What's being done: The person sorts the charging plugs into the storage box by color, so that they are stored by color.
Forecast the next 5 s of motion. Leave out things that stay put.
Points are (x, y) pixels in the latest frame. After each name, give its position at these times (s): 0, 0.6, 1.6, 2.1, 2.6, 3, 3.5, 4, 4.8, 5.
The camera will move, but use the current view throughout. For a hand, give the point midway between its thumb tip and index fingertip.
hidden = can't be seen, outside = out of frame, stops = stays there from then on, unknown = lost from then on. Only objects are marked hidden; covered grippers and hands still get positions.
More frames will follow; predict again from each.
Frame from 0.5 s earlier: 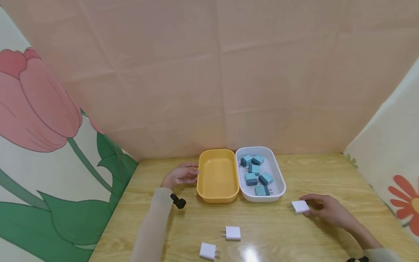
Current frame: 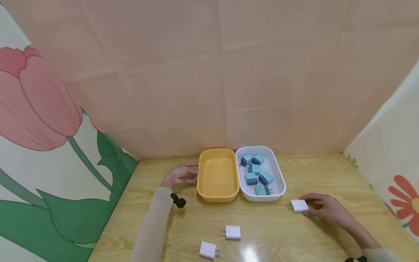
white charging plug: (300, 206) (300, 205) (296, 184) (285, 178) (275, 173) (263, 170) (250, 170) (245, 172) (232, 170) (230, 167)
right hand: (310, 207) (310, 206) (309, 186) (299, 179) (288, 174) (276, 172) (263, 172) (257, 173) (244, 170) (241, 168)

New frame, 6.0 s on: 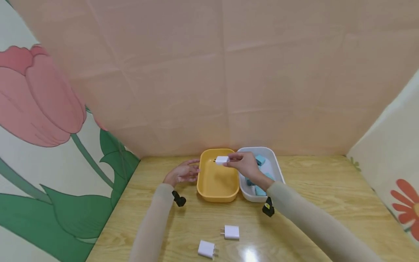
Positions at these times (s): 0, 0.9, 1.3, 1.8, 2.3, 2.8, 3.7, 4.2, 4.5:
white charging plug: (222, 160) (213, 159) (212, 159) (211, 159) (211, 162) (214, 171) stops
right hand: (234, 160) (223, 159) (222, 159) (221, 160) (220, 162) (221, 162) (222, 166) (226, 172) (232, 177)

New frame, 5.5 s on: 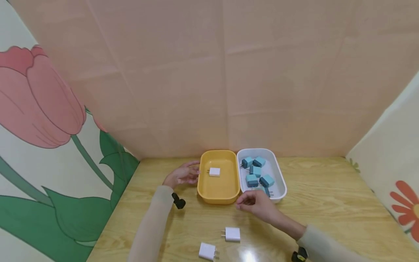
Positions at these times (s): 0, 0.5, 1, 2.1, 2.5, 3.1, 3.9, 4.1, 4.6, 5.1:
right hand: (244, 206) (244, 218) (247, 229) (243, 235) (243, 236) (243, 236) (243, 236) (243, 237) (246, 233) (247, 232)

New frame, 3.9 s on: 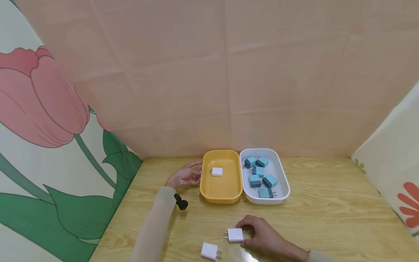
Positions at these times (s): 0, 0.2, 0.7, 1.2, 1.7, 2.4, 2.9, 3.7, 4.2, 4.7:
white charging plug: (235, 235) (236, 235) (236, 233) (237, 232) (237, 230) (234, 220) (233, 209) (231, 192) (230, 180) (228, 172)
right hand: (245, 237) (246, 238) (248, 234) (250, 233) (249, 232) (247, 221) (246, 212) (243, 194) (242, 182) (241, 173)

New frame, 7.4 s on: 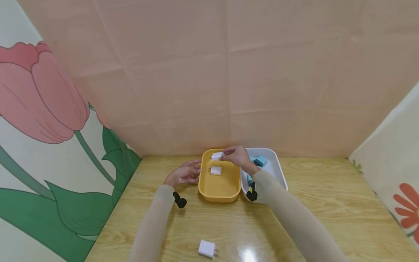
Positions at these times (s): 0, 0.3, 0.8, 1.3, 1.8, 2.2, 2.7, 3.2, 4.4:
right hand: (228, 155) (228, 156) (226, 157) (226, 158) (225, 158) (228, 157) (227, 156) (225, 161) (223, 199)

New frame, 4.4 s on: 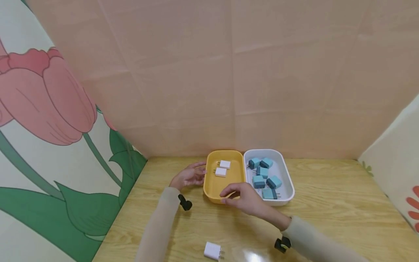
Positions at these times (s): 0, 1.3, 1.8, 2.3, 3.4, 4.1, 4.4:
right hand: (228, 200) (225, 241) (222, 256) (221, 254) (222, 256) (223, 249) (223, 248)

